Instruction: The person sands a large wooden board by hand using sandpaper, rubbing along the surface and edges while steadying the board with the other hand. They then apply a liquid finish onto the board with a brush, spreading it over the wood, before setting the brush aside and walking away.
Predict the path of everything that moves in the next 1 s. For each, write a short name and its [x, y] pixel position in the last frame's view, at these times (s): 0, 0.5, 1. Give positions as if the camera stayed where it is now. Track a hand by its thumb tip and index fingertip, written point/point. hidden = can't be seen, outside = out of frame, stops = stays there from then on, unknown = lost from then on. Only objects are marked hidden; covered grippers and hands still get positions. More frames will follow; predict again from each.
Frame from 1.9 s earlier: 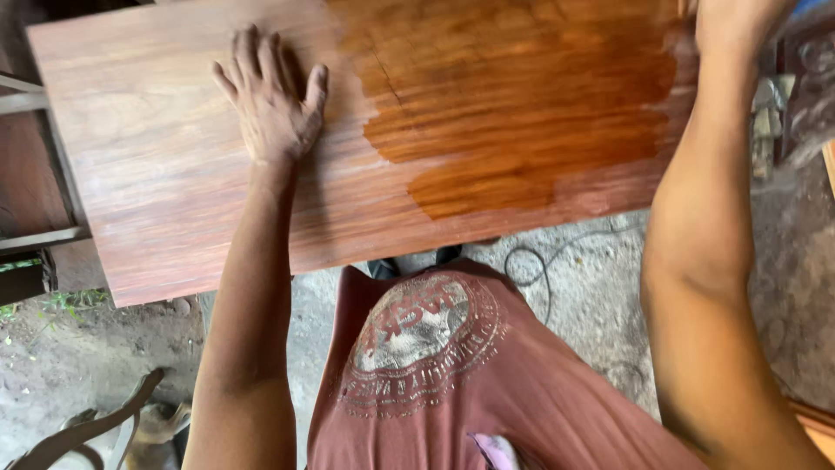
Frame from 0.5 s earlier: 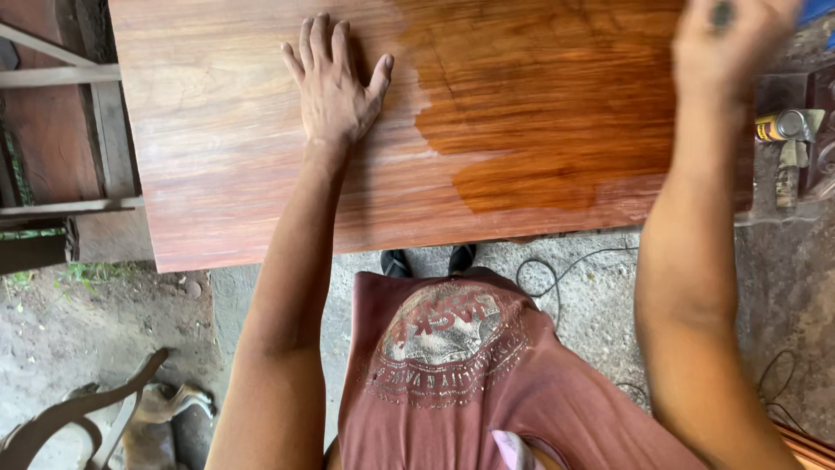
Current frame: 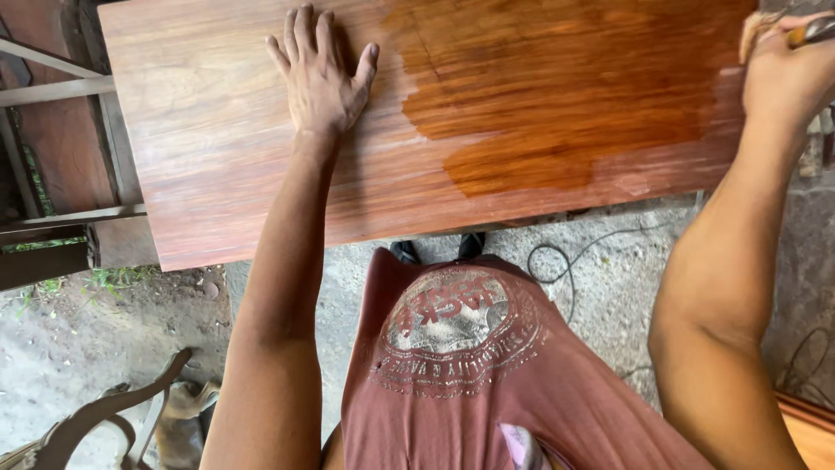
paintbrush with yellow handle: [791, 33] [763, 85] [747, 114]
left hand: [373, 44]/[325, 11] [377, 45]/[327, 6] [389, 54]/[341, 6]
right hand: [734, 32]/[720, 53] [711, 79]/[712, 81] [695, 120]/[691, 119]

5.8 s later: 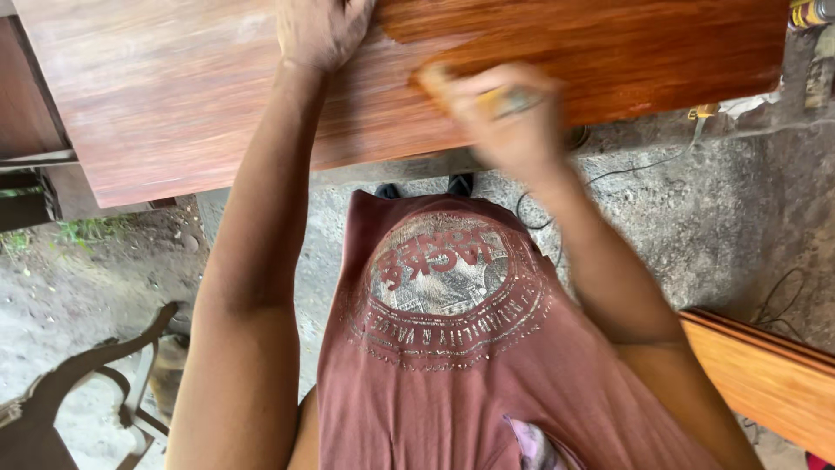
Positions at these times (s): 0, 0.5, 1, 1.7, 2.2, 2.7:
paintbrush with yellow handle: [480, 97] [441, 149] [436, 153] [550, 47] [512, 40] [512, 40]
right hand: [482, 88]/[486, 84] [461, 141]/[461, 144] [459, 147]/[463, 149] [502, 118]/[517, 108] [505, 282]/[508, 274] [564, 342]/[570, 340]

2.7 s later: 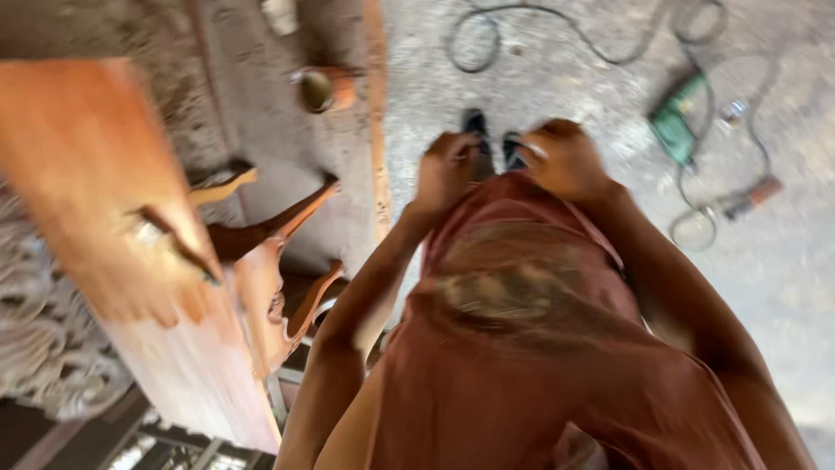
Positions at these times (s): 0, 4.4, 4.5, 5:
green electric drill: [676, 123] hidden [714, 173] [722, 103]
left hand: [472, 152]/[473, 145] [709, 18]/outside [674, 89]/[655, 81] outside

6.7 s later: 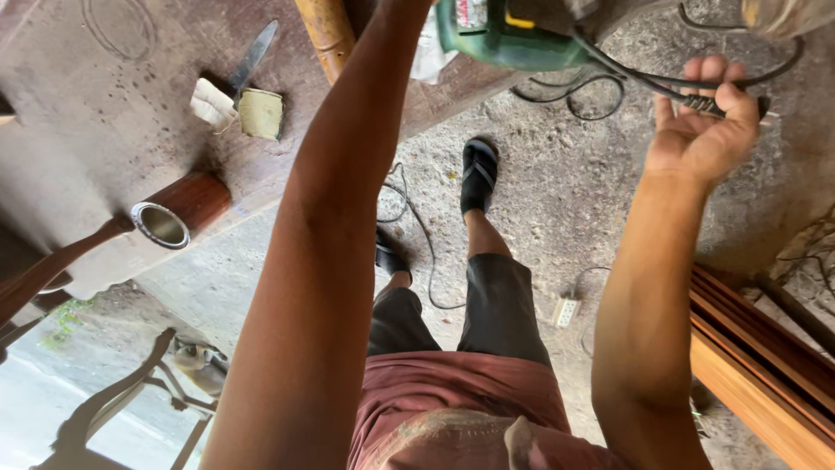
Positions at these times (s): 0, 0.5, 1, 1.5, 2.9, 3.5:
green electric drill: [477, 108] [495, 59] [495, 59] [495, 59] [495, 59] hidden
right hand: [715, 87]/[732, 67] [639, 85]/[643, 55] [563, 90]/[580, 42] [792, 62]/[774, 68] [577, 98]/[610, 51] [432, 356]/[451, 351]

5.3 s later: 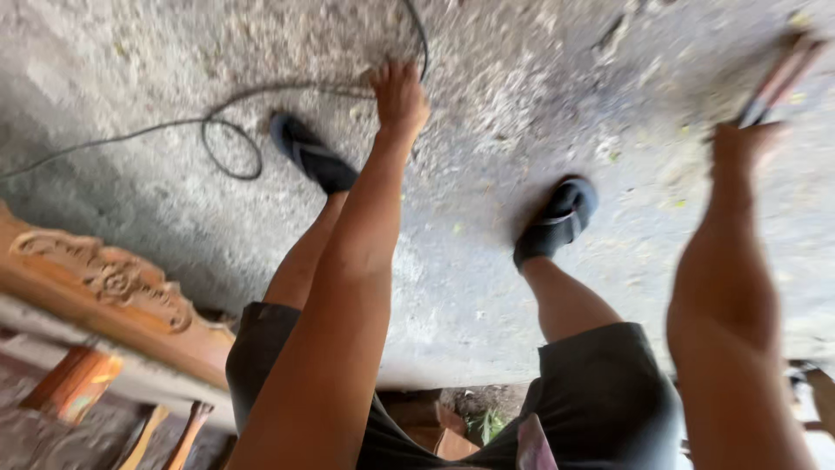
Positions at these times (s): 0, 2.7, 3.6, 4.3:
red-handled pliers: [778, 82] outside hidden hidden
long black power cord: [261, 104] outside outside outside
left hand: [434, 57]/[422, 26] outside outside unknown
right hand: [717, 105]/[802, 85] outside outside unknown

